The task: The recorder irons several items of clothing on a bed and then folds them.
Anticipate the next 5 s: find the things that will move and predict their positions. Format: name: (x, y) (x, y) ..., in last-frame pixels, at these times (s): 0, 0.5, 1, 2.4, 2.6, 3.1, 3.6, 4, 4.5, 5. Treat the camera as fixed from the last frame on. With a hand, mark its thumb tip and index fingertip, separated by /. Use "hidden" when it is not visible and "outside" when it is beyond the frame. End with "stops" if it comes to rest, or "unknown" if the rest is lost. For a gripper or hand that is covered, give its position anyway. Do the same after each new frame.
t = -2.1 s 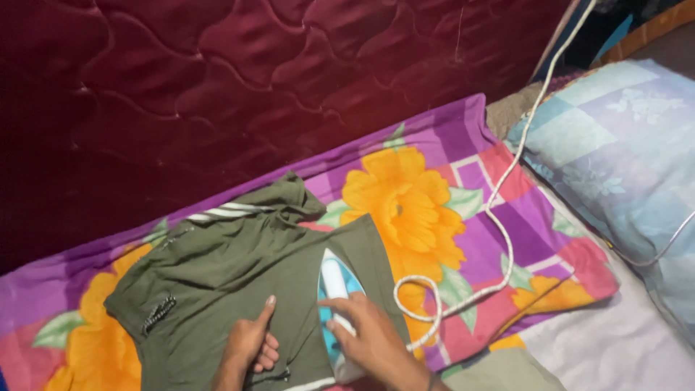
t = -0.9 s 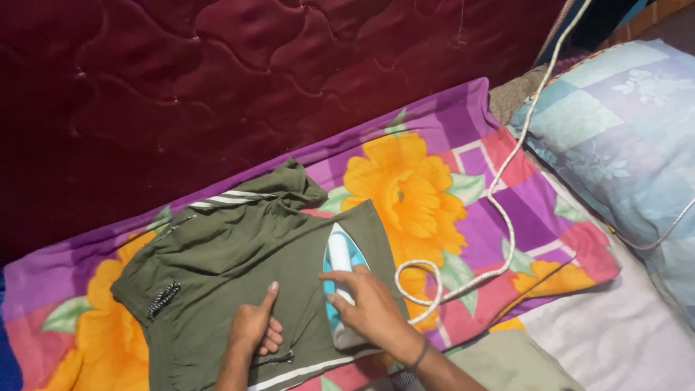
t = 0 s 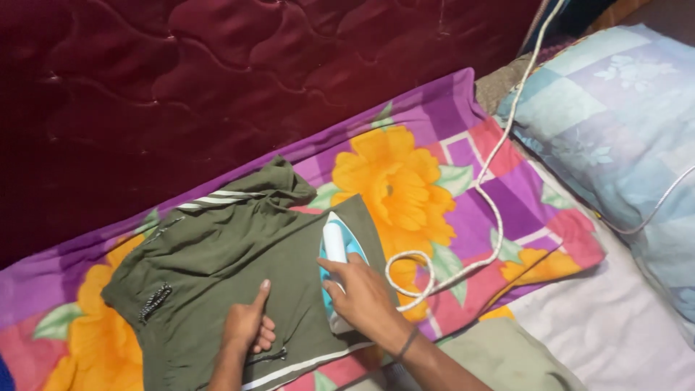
white and turquoise iron: (343, 272) (353, 275) (353, 281) (353, 286) (353, 279) (347, 269) (345, 268) (345, 280) (349, 268) (347, 263)
right hand: (327, 284)/(322, 259) (337, 289)/(332, 262) (338, 296)/(332, 270) (331, 307)/(331, 264) (338, 296)/(335, 260) (332, 283)/(334, 248) (330, 280)/(331, 246) (329, 296)/(330, 261) (332, 278)/(335, 244) (331, 275)/(333, 241)

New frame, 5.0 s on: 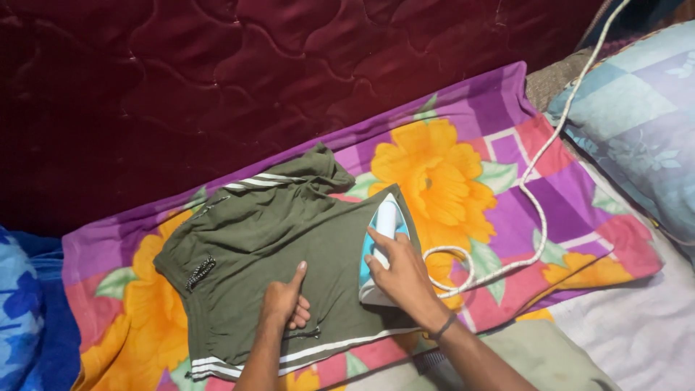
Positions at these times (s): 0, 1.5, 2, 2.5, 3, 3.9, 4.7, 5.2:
white and turquoise iron: (384, 249) (366, 259) (365, 270) (365, 274) (372, 276) (378, 270) (385, 251) (383, 255)
right hand: (369, 259)/(371, 227) (350, 275)/(355, 239) (348, 283)/(349, 249) (348, 292)/(348, 252) (354, 293)/(358, 254) (360, 287)/(360, 251) (370, 261)/(371, 228) (365, 269)/(367, 233)

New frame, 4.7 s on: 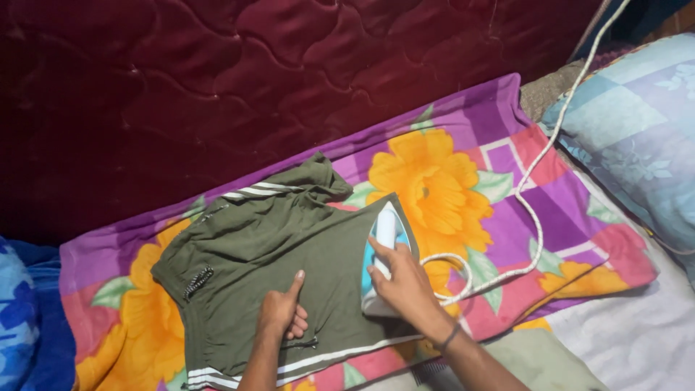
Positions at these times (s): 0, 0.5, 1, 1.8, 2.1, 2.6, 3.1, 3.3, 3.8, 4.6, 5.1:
white and turquoise iron: (386, 258) (383, 264) (374, 283) (361, 284) (365, 304) (360, 294) (468, 173) (482, 175) (472, 179) stops
left hand: (301, 272)/(302, 316) (300, 271)/(301, 314) (298, 272)/(298, 315) (297, 275)/(297, 318) (297, 274)/(297, 317) (296, 275)/(297, 317) (298, 278)/(299, 311) (300, 279)/(303, 309) (302, 281)/(305, 311) (257, 185)/(262, 171) (263, 166)/(259, 167)
right hand: (370, 269)/(372, 236) (366, 277)/(368, 241) (359, 294)/(357, 258) (350, 287)/(341, 256) (353, 314)/(344, 283) (352, 301)/(344, 270) (444, 214)/(494, 164) (448, 208)/(463, 194) (444, 212)/(454, 199) (469, 237)/(484, 234) (315, 226)/(327, 180)

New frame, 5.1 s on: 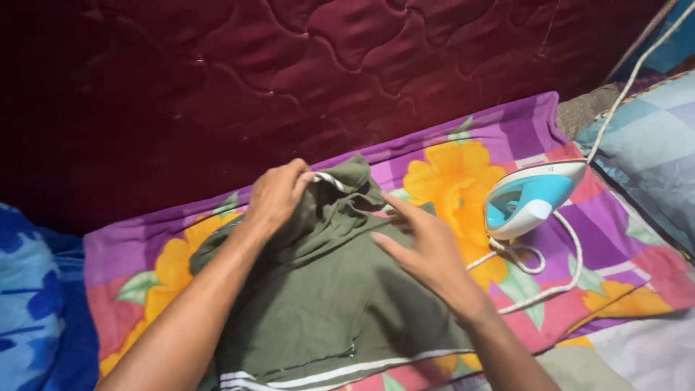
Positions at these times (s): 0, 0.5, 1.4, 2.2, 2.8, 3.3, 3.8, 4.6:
white and turquoise iron: (530, 199) (530, 199) (530, 199) (530, 199) (530, 199) (551, 179) (319, 376) (253, 357)
olive green shorts with white stripes: (320, 277) (346, 284) (351, 306) (353, 303) (362, 297) (364, 293) (352, 287) (357, 299)
left hand: (312, 174)/(306, 174) (295, 240)/(283, 206) (271, 332)/(264, 316) (359, 223)/(353, 214) (315, 251)/(316, 236) (253, 344)/(253, 322) (260, 316)/(239, 300) (296, 294)/(290, 271)
right hand: (375, 238)/(386, 192) (390, 152)/(379, 138) (479, 279)/(480, 262) (422, 224)/(421, 217) (483, 234)/(485, 230) (525, 190)/(533, 192) (378, 304)/(381, 296) (291, 293)/(303, 312)

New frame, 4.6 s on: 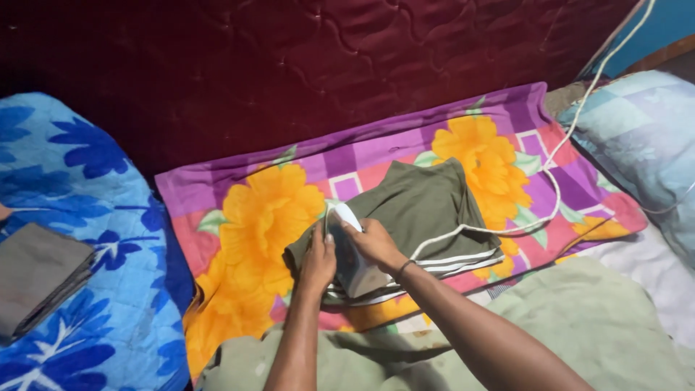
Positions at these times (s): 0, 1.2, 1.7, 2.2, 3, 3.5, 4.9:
white and turquoise iron: (354, 250) (439, 226) (465, 215) (504, 196) (540, 162) (541, 147) (545, 144)
left hand: (331, 237)/(320, 221) (366, 275)/(326, 238) (360, 281)/(319, 243) (355, 284)/(314, 245) (350, 282)/(311, 243) (349, 284)/(310, 245) (380, 241)/(371, 222)
right hand: (345, 224)/(350, 243) (427, 210)/(433, 221) (446, 201)/(453, 210) (480, 183)/(481, 196) (511, 193)/(520, 175) (501, 183)/(509, 177) (499, 183)/(502, 181)

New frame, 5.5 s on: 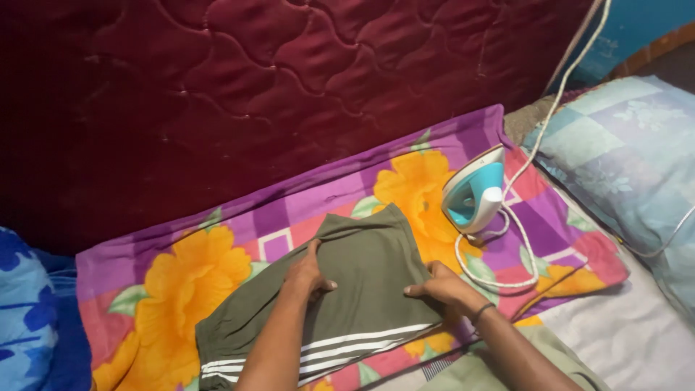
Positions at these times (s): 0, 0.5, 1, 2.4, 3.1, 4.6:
white and turquoise iron: (475, 191) (475, 191) (475, 191) (475, 191) (469, 195) outside
olive green shorts with white stripes: (328, 299) (302, 305) stops
left hand: (334, 288)/(315, 241) (291, 242)/(299, 245) (270, 284)/(267, 272) (229, 248)/(228, 254) (272, 299)/(264, 286) (283, 303)/(273, 282)
right hand: (408, 290)/(426, 266) (313, 297)/(315, 246) (260, 355)/(269, 298) (536, 230)/(573, 219) (484, 183)/(480, 194) (318, 332)/(316, 331)

